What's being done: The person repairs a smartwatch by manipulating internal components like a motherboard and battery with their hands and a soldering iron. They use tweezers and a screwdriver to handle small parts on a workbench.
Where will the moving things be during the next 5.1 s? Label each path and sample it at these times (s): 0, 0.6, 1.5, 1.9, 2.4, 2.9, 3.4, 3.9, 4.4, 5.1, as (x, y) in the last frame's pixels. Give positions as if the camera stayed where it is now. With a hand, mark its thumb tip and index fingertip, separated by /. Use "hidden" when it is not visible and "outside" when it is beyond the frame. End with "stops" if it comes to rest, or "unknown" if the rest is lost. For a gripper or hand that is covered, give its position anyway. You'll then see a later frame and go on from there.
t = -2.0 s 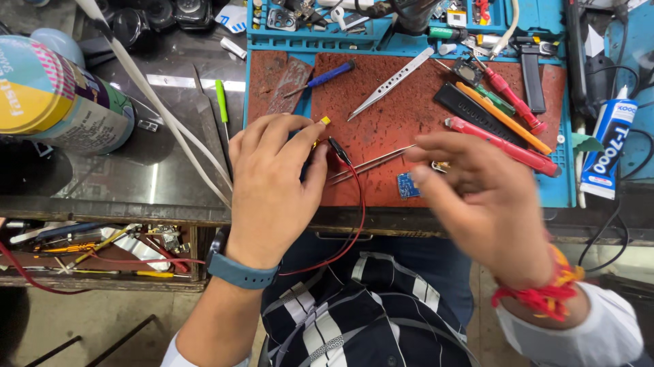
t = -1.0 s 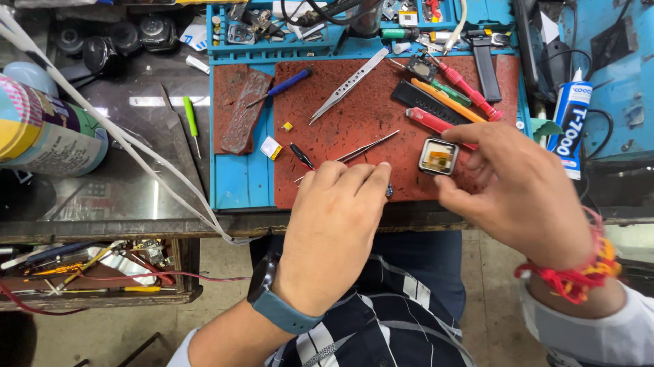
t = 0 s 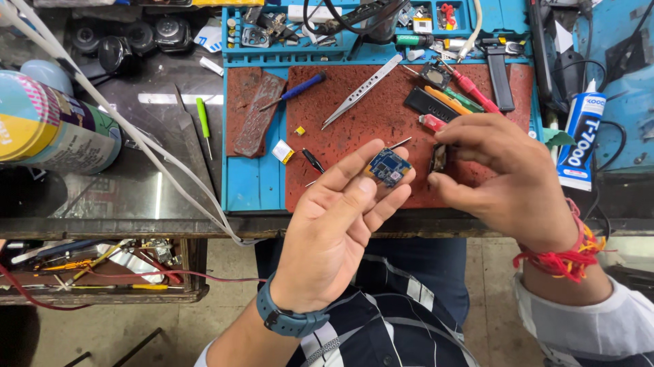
small blue circuit board: (388, 168) (372, 165) (405, 176) (403, 181) (404, 180) (409, 187) (410, 186) (411, 189) (413, 189) (424, 193)
black smartwatch case: (438, 159) (408, 179) (424, 193) (415, 195) (414, 199) (413, 195) (417, 196) (424, 199) (430, 205) (439, 211)
left hand: (363, 183)/(381, 147) (361, 166)/(378, 142) (417, 203)/(408, 151) (406, 194)/(406, 157) (407, 196)/(408, 153) (409, 197)/(416, 166) (411, 197)/(413, 163) (414, 199)/(417, 168) (422, 203)/(422, 167) (426, 208)/(423, 172)
right hand: (438, 179)/(443, 137) (412, 210)/(432, 148) (427, 235)/(469, 168) (411, 240)/(462, 194) (406, 234)/(459, 209) (399, 234)/(451, 213) (405, 240)/(466, 214) (411, 246)/(474, 222) (415, 250)/(484, 229) (415, 257)/(495, 238)

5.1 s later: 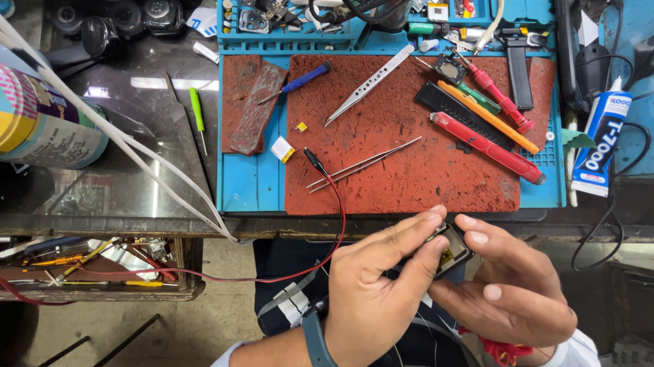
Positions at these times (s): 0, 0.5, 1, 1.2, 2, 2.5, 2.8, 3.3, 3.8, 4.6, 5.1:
small blue circuit board: (437, 231) (442, 240) (447, 239) (445, 237) (432, 229) (411, 194) (411, 196) (414, 189) (411, 194) (406, 203) (406, 203)
black smartwatch case: (451, 250) (455, 261) (458, 258) (456, 257) (445, 249) (427, 188) (418, 196) (414, 191) (405, 203) stops
silver battery with yellow tape: (282, 150) (282, 150) (282, 150) (282, 150) (282, 150) (282, 150) (282, 150) (282, 150) (282, 150) (312, 251) hidden
red and black cable with clips: (271, 280) (271, 280) (271, 280) (271, 280) (271, 280) (271, 280) (271, 280) (271, 280) (202, 300) (169, 324) (217, 328)
left hand: (439, 248)/(438, 214) (437, 256)/(439, 226) (435, 261)/(439, 226) (431, 260)/(435, 224) (427, 249)/(428, 216) (426, 218)/(403, 159) (413, 234)/(405, 172) (406, 249)/(404, 194) (302, 266)/(297, 255) (288, 293)/(268, 254) (336, 324)/(326, 316)
right hand: (425, 285)/(501, 278) (424, 287)/(503, 288) (418, 282)/(507, 288) (417, 286)/(506, 285) (413, 293)/(487, 278) (419, 221)/(470, 194) (426, 228)/(449, 200) (432, 218)/(451, 188) (382, 209)/(393, 187) (308, 288)/(311, 277) (359, 334)/(367, 318)

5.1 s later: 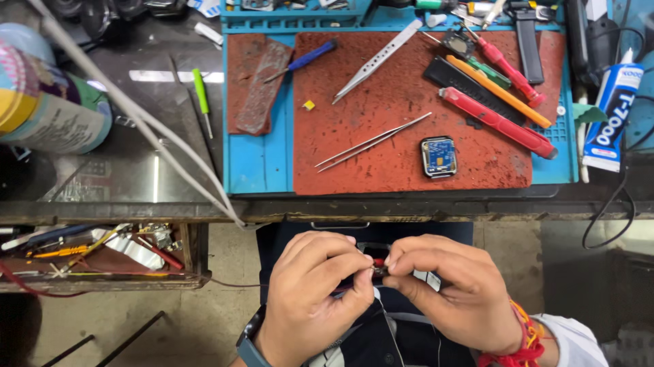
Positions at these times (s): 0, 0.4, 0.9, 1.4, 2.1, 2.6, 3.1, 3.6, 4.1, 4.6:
silver battery with yellow tape: hidden hidden hidden (373, 253) (352, 240) (381, 218) (432, 219) (435, 215) (426, 207) (422, 175)
red and black cable with clips: (245, 285) (265, 278) (263, 274) (259, 273) (244, 263) stops
left hand: (369, 272)/(362, 262) (402, 272)/(399, 258) (396, 261)/(396, 251) (389, 257)/(391, 249) (372, 248)/(377, 235) (399, 228)/(400, 207) (433, 249)/(428, 231) (430, 245)/(430, 217) (430, 244)/(424, 209) (422, 225)/(415, 190)
right hand: (389, 284)/(399, 268) (418, 280)/(424, 274) (402, 277)/(411, 246) (410, 248)/(419, 241) (420, 177)/(458, 125) (456, 185)/(475, 130) (449, 235)/(465, 205) (442, 229)/(453, 207) (434, 229)/(447, 208) (460, 225)/(479, 206)

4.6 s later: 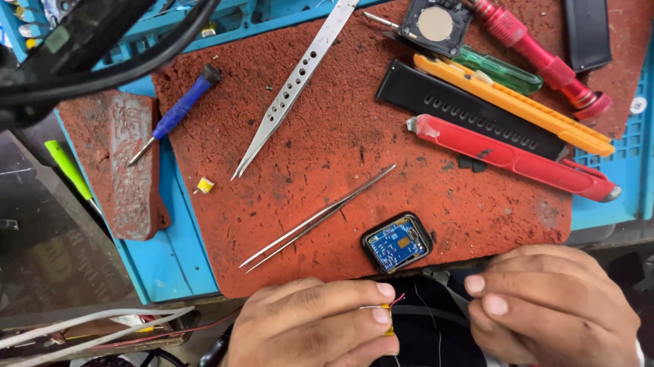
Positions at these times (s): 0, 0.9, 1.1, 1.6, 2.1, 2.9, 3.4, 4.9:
silver battery with yellow tape: (382, 318) (377, 296) (370, 293) (352, 288) (341, 298) (342, 292) (374, 322) (383, 280)
left hand: (397, 351)/(380, 319) (397, 329)/(381, 295) (391, 323)/(363, 289) (359, 300)/(348, 276) (349, 306)/(335, 287) (340, 298)/(332, 282) (364, 324)/(363, 327) (385, 301)/(390, 296)
right hand: (462, 302)/(487, 294) (465, 294)/(490, 285) (473, 287)/(492, 282) (620, 108)/outside (386, 303)/(398, 292) outside outside (538, 306)/(587, 301)

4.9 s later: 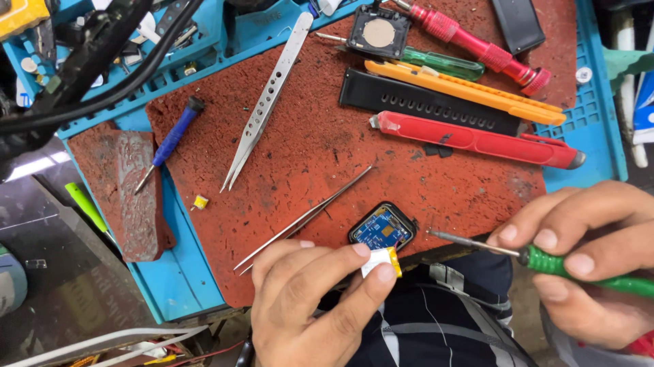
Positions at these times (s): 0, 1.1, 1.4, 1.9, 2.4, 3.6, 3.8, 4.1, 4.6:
green-handled soldering iron: (547, 261) (522, 280) (520, 281) (514, 282) (511, 283) (543, 270) (579, 202) (534, 155) (219, 109)
left hand: (387, 285)/(387, 275) (385, 288)/(391, 269) (388, 291)/(389, 269) (388, 288)/(390, 268) (384, 289)/(392, 267) (380, 292)/(390, 272) (379, 291)/(390, 273) (374, 286)/(385, 274) (373, 294)/(387, 280)
right hand: (540, 275)/(581, 260) (528, 293)/(584, 274) (528, 299)/(583, 283) (519, 293)/(557, 284) (515, 293)/(560, 285) (560, 286)/(558, 252) (614, 229)/(589, 208) (604, 166)/(599, 138) (212, 130)/(203, 96)

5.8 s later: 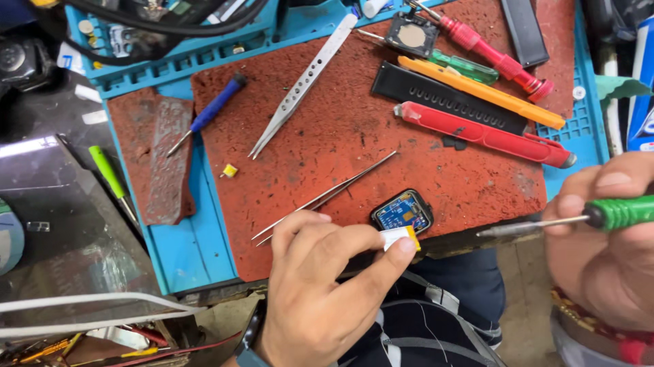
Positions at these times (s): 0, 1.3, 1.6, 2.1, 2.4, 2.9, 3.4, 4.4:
green-handled soldering iron: (603, 214) (538, 257) (536, 257) (536, 259) (535, 260) (536, 261) (536, 261) (555, 240)
left hand: (385, 268)/(408, 245) (403, 263)/(414, 247) (404, 263)/(414, 246) (402, 266)/(415, 247) (402, 265)/(415, 248) (402, 265)/(415, 248) (400, 265)/(413, 248) (394, 266)/(412, 248)
right hand: (633, 227)/(614, 210) (545, 268)/(599, 249) (543, 268)/(597, 247) (545, 272)/(597, 256) (545, 274)/(597, 255) (547, 275)/(600, 257) (549, 275)/(605, 257) (559, 265)/(603, 249)

